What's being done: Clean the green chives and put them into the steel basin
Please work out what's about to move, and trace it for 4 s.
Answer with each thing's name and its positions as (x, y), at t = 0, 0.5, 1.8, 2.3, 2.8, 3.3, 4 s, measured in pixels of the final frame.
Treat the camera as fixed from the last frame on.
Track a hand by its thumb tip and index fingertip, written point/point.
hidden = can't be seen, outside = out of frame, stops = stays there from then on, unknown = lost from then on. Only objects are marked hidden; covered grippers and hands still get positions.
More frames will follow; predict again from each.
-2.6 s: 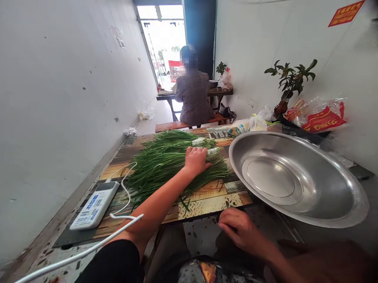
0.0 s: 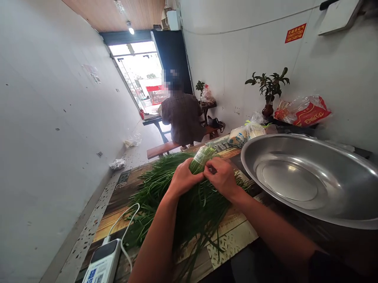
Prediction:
clear plastic wrap band: (202, 155) (189, 154) (191, 156) (193, 153) (197, 154) (184, 153) (193, 154)
left hand: (203, 172)/(200, 166) (192, 171)/(194, 164) (194, 172)/(195, 165) (197, 171)/(194, 166) (200, 173)/(198, 170) (189, 168)/(189, 166) (195, 172)/(191, 171)
right hand: (208, 166)/(206, 171) (200, 163)/(197, 159) (204, 160)/(204, 159) (202, 163)/(196, 161) (207, 156)/(204, 161) (207, 157)/(207, 159) (202, 157)/(201, 161)

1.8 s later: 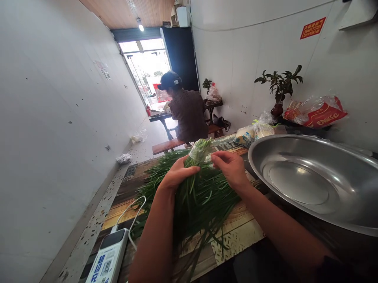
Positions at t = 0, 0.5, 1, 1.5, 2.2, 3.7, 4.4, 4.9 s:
clear plastic wrap band: (197, 153) (199, 150) (203, 151) (190, 150) (198, 151) (205, 152) (210, 152) (203, 158)
left hand: (201, 168)/(201, 162) (204, 168)/(201, 163) (206, 170)/(204, 167) (196, 164)/(195, 163) (202, 168)/(198, 168) (204, 169)/(201, 169) (208, 171)/(204, 172) (203, 174)/(203, 173)
right hand: (212, 157)/(211, 156) (209, 159)/(203, 158) (214, 154)/(211, 158) (215, 154)/(214, 156) (209, 154)/(208, 158) (214, 153)/(213, 155) (219, 143)/(215, 145) (227, 102)/(227, 103)

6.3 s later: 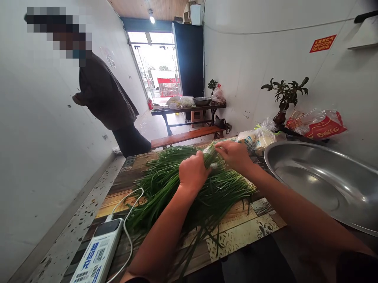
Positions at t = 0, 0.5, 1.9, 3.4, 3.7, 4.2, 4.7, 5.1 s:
clear plastic wrap band: (210, 152) (214, 155) (218, 160) (227, 175) (194, 148) (202, 153) (207, 153) (209, 153)
left hand: (207, 166)/(201, 159) (210, 169)/(203, 160) (213, 172)/(208, 163) (217, 172)/(210, 166) (201, 159)/(195, 155) (207, 161)/(199, 158) (210, 165)/(201, 159) (210, 163)/(202, 159)
right hand: (216, 148)/(214, 148) (218, 151)/(220, 153) (222, 167)/(225, 171) (225, 169)/(231, 180) (218, 215)/(232, 226) (209, 158)/(214, 161) (216, 153)/(217, 156) (212, 158)/(216, 161)

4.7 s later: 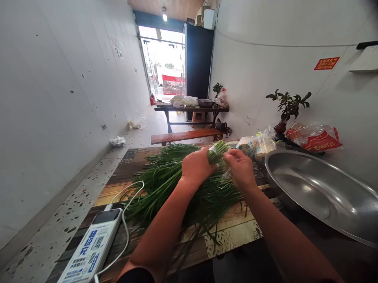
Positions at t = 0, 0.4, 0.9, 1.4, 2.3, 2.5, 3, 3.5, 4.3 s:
bunch of green chives: (180, 181) (178, 182) (180, 181) (183, 179) (196, 177) (204, 175) (188, 165) (176, 134) (198, 162)
clear plastic wrap band: (215, 153) (216, 153) (230, 153) (228, 152) (236, 165) (228, 163) (237, 189) (248, 208) (248, 208)
left hand: (215, 164)/(206, 158) (215, 162)/(207, 158) (216, 167)/(215, 164) (218, 177)/(221, 164) (226, 189)/(230, 174) (222, 187)/(227, 167) (212, 164)/(212, 148) (213, 136)/(215, 125) (226, 167)/(224, 158)
right hand: (224, 153)/(224, 156) (219, 158)/(222, 161) (227, 143)/(238, 145) (224, 133)/(230, 135) (224, 141)/(229, 149) (227, 144)/(229, 150) (224, 171)/(224, 175) (249, 199)/(251, 208) (250, 198)/(249, 204)

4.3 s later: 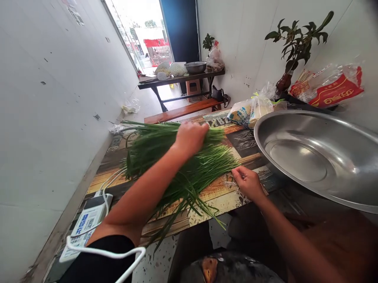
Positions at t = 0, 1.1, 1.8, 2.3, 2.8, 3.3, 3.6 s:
bunch of green chives: (171, 141) (179, 160) (172, 165) stops
clear plastic wrap band: (230, 181) (235, 173) hidden hidden hidden hidden hidden
left hand: (205, 142)/(204, 132) (203, 167)/(195, 142) (210, 185)/(213, 176) (196, 179)/(206, 183) (184, 177)/(190, 195) (191, 211)/(195, 231) (182, 206)/(191, 213)
right hand: (233, 171)/(233, 177) (239, 167)/(238, 173) (214, 185)/(208, 181) (201, 187)/(188, 178) (196, 198)/(191, 178) (208, 223)/(210, 232) (190, 236)/(195, 245)

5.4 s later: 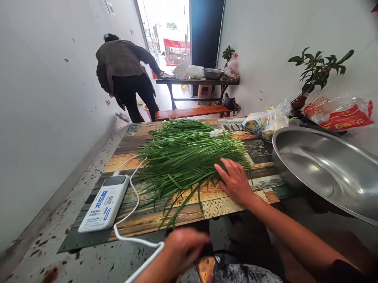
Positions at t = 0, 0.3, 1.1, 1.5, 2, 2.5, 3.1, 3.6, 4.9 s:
bunch of green chives: (192, 159) (194, 160) (198, 143) (204, 145) stops
single chive stalk: hidden hidden hidden hidden (227, 138) (236, 155) (230, 168) (228, 168) (214, 154)
left hand: (203, 246)/(206, 244) (209, 185)/(195, 158) (191, 154)/(192, 135) (198, 166)/(200, 143) (220, 150)/(222, 148) (231, 157)/(232, 154) (226, 170)/(228, 168) (225, 170)/(227, 170) (213, 154)/(213, 152)
right hand: (222, 180)/(215, 165) (217, 168)/(211, 151) (213, 150)/(207, 139) (247, 149)/(246, 139) (233, 138)/(231, 135) (245, 157)/(242, 157) (235, 168)/(234, 171) (232, 172)/(234, 169) (217, 152)/(215, 153)

